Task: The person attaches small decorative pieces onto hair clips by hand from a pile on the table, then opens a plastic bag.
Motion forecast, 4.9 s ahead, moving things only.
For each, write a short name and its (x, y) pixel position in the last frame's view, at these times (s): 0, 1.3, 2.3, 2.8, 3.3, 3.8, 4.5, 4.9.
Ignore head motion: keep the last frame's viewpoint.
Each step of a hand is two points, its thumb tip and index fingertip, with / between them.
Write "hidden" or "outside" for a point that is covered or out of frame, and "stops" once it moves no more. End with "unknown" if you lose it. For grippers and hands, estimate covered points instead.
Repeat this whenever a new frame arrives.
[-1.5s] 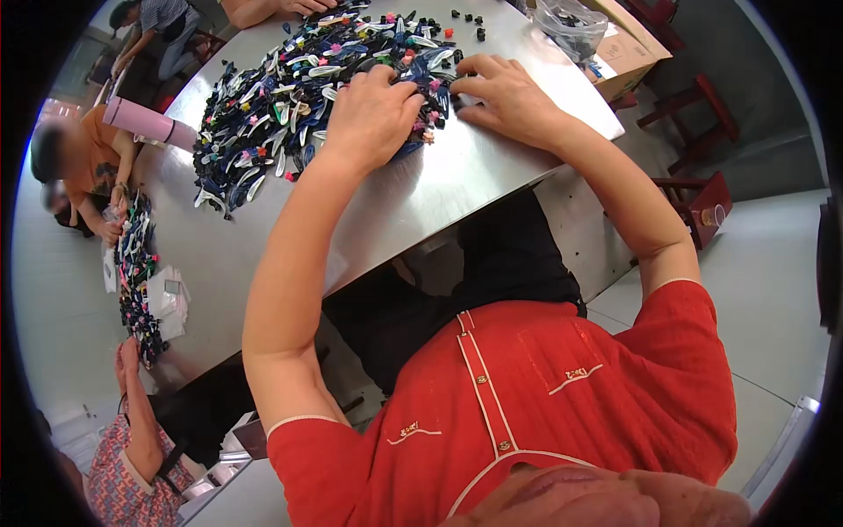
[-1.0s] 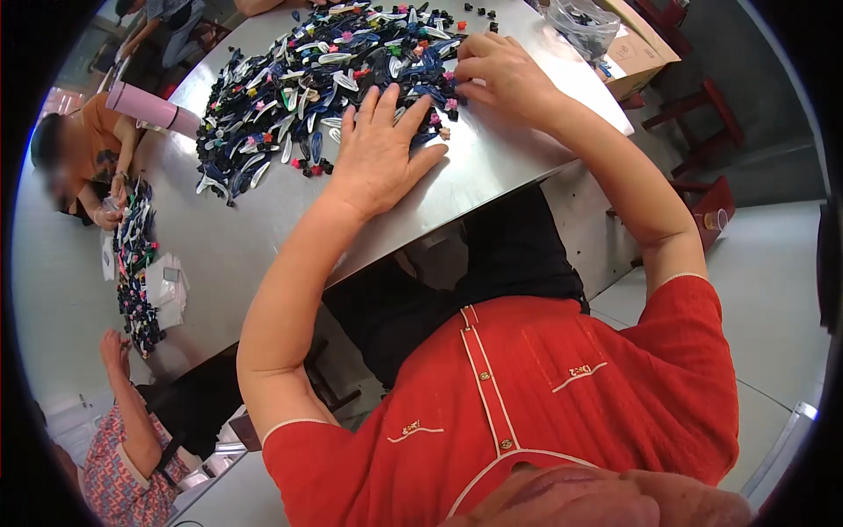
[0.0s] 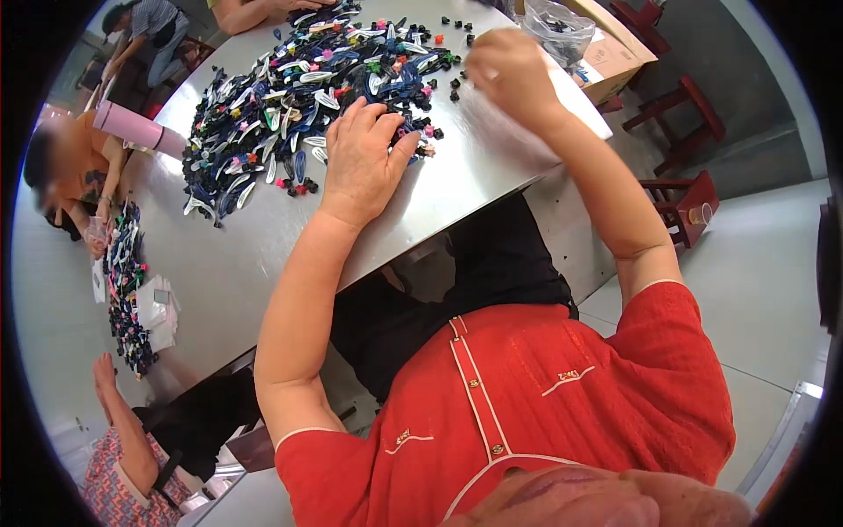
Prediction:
left hand: (415, 140)/(397, 120) (416, 141)/(400, 119) (387, 117)/(372, 92) (314, 131)/(301, 113) (351, 127)/(351, 93) (345, 151)/(328, 108) (384, 145)/(324, 103) (428, 131)/(381, 84)
right hand: (474, 69)/(473, 64) (375, 36)/(390, 35) (407, 44)/(411, 45) (344, 87)/(331, 85) (403, 112)/(380, 92) (378, 137)/(360, 97) (424, 84)/(409, 56) (385, 69)/(378, 48)

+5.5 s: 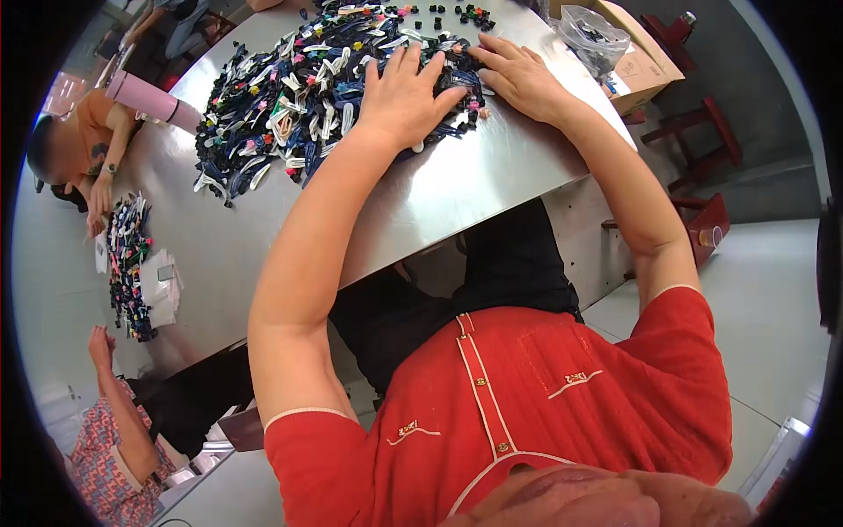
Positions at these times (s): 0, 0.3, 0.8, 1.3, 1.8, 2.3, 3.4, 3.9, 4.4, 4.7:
gray snap hair clip: hidden hidden hidden (462, 50) (577, 15) hidden hidden hidden hidden hidden
dark snap hair clip: hidden hidden hidden hidden (420, 98) (433, 84) (586, 13) hidden hidden hidden
gray snap hair clip: hidden hidden hidden hidden hidden hidden (377, 86) (429, 56) (449, 56) (437, 65)
left hand: (459, 93)/(440, 51) (478, 100)/(466, 57) (464, 151)/(446, 90) (423, 119)/(425, 98) (422, 96)/(420, 94) (429, 91)/(427, 85) (370, 114)/(372, 94) (429, 52)/(420, 63) (392, 105)/(391, 100) (382, 99)/(379, 96)
right hand: (486, 71)/(475, 47) (496, 63)/(487, 54) (480, 47)/(481, 46) (467, 55)/(465, 51) (587, 17)/(581, 9) (442, 90)/(432, 79) (595, 25)/(593, 20) (422, 79)/(420, 67) (460, 56)/(460, 47) (450, 65)/(445, 57)

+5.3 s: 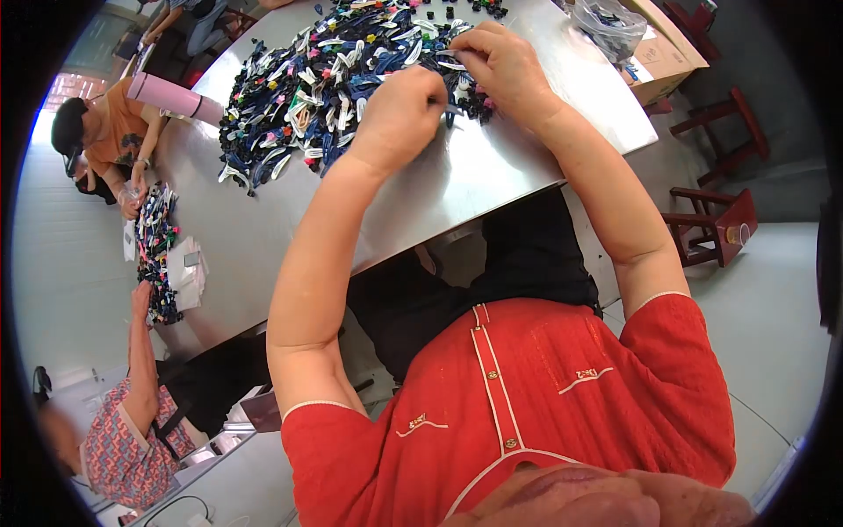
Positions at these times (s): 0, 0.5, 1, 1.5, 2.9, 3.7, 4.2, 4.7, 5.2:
white snap hair clip: (452, 109) (453, 112) (402, 62) (437, 58) hidden hidden hidden hidden hidden
dark snap hair clip: hidden hidden hidden hidden hidden hidden hidden (475, 33) (458, 47)
left hand: (437, 100)/(438, 100) (441, 106)/(452, 93) (417, 76)/(405, 70) (456, 75)/(440, 75) (414, 102)/(391, 76) (428, 100)/(409, 65) (438, 84)/(431, 82) (446, 66)/(447, 72) (455, 70)/(452, 76)
right hand: (460, 52)/(455, 45) (460, 55)/(457, 47) (454, 60)/(447, 54) (437, 68)/(438, 78) outside (532, 16)/(533, 11) (490, 77)/(496, 68) (483, 41)/(473, 40) (467, 57)/(459, 51)

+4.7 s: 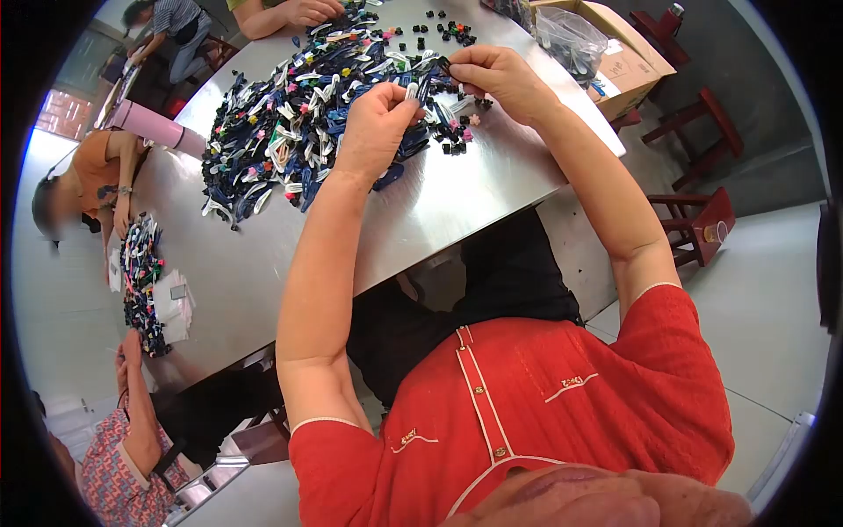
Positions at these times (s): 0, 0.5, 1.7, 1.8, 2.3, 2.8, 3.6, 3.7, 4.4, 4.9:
dark snap hair clip: (444, 65) (429, 79) hidden hidden hidden hidden hidden hidden hidden hidden
white snap hair clip: hidden hidden hidden hidden (439, 83) (553, 10) hidden hidden hidden hidden
dark snap hair clip: hidden hidden hidden hidden hidden hidden hidden hidden (442, 76) (570, 15)
left hand: (417, 99)/(419, 105) (426, 103)/(424, 109) (417, 115)/(418, 114) (418, 113)/(415, 113) (447, 100)/(446, 101) (419, 161)/(406, 116) (420, 68)/(419, 61) (408, 72)/(407, 68) (447, 86)/(442, 89) (410, 107)/(404, 104)
right hand: (451, 73)/(443, 72) (437, 90)/(429, 84) (474, 73)/(459, 65) (471, 75)/(459, 65) (449, 86)/(444, 81) (560, 17)/(557, 12) (470, 103)/(467, 92) (469, 97)/(469, 89) (450, 81)/(441, 71) (583, 26)/(582, 29)

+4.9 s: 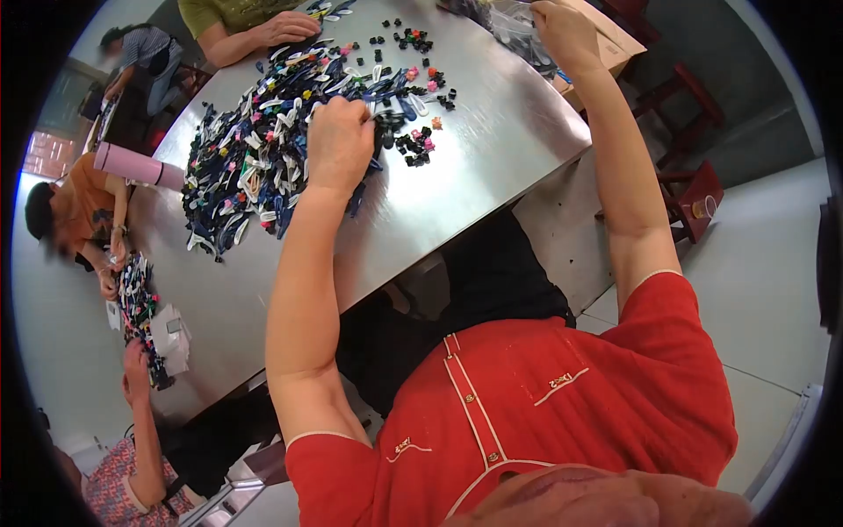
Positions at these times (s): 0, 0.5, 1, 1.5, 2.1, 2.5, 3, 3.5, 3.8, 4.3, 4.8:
pale gray snap hair clip: hidden hidden hidden (367, 96) (383, 89) (406, 73) (435, 38) (434, 53) (455, 41) (497, 8) hidden
gray snap hair clip: hidden hidden hidden hidden hidden hidden hidden hidden (379, 141) (364, 134) (352, 128)
left hand: (370, 123)/(363, 121) (363, 118)/(360, 120) (373, 109)/(358, 105) (365, 102)/(360, 106) (380, 94)/(379, 93) (406, 78)/(407, 84) (417, 99)/(414, 93) (377, 108)/(370, 111) (367, 150)/(364, 150) (353, 167)/(355, 161) (350, 136)/(346, 132)
right hand: (539, 15)/(539, 18) (412, 103)/(423, 97) (425, 90)/(417, 86) (508, 3)/(509, 4) (387, 100)/(377, 88) (411, 66)/(405, 63) (456, 28)/(450, 27) (445, 40)/(440, 36) (465, 32)/(464, 25) (504, 14)/(506, 9) (365, 132)/(350, 118)

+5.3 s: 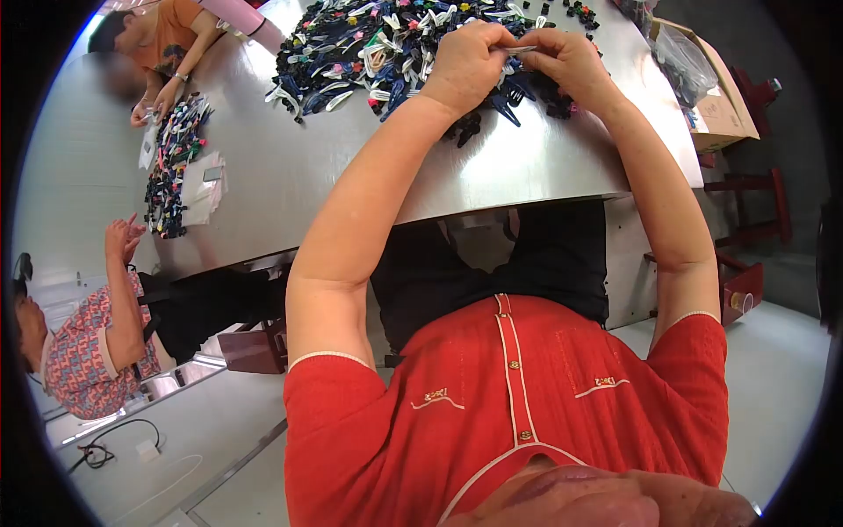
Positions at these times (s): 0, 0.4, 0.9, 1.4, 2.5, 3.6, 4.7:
pile of mixed hair clips: (395, 53) (395, 53) (395, 53) (395, 53) (395, 53) (424, 39) (415, 36)
gray snap hair clip: (519, 49) (544, 25) (686, 27) (672, 24) hidden hidden hidden
blue-gray snap hair clip: hidden hidden hidden hidden (523, 40) (699, 46) hidden
left hand: (505, 49)/(508, 42) (391, 65)/(378, 63) (421, 63)/(418, 57) (395, 67)/(394, 69) (524, 48)/(516, 42) (472, 144)/(468, 79) (459, 88)/(458, 68)
right hand: (524, 56)/(516, 46) (549, 33)/(546, 28) (702, 28)/(699, 34) (686, 35)/(688, 33) (526, 45)/(517, 35) (704, 43)/(709, 40) (549, 52)/(555, 26)

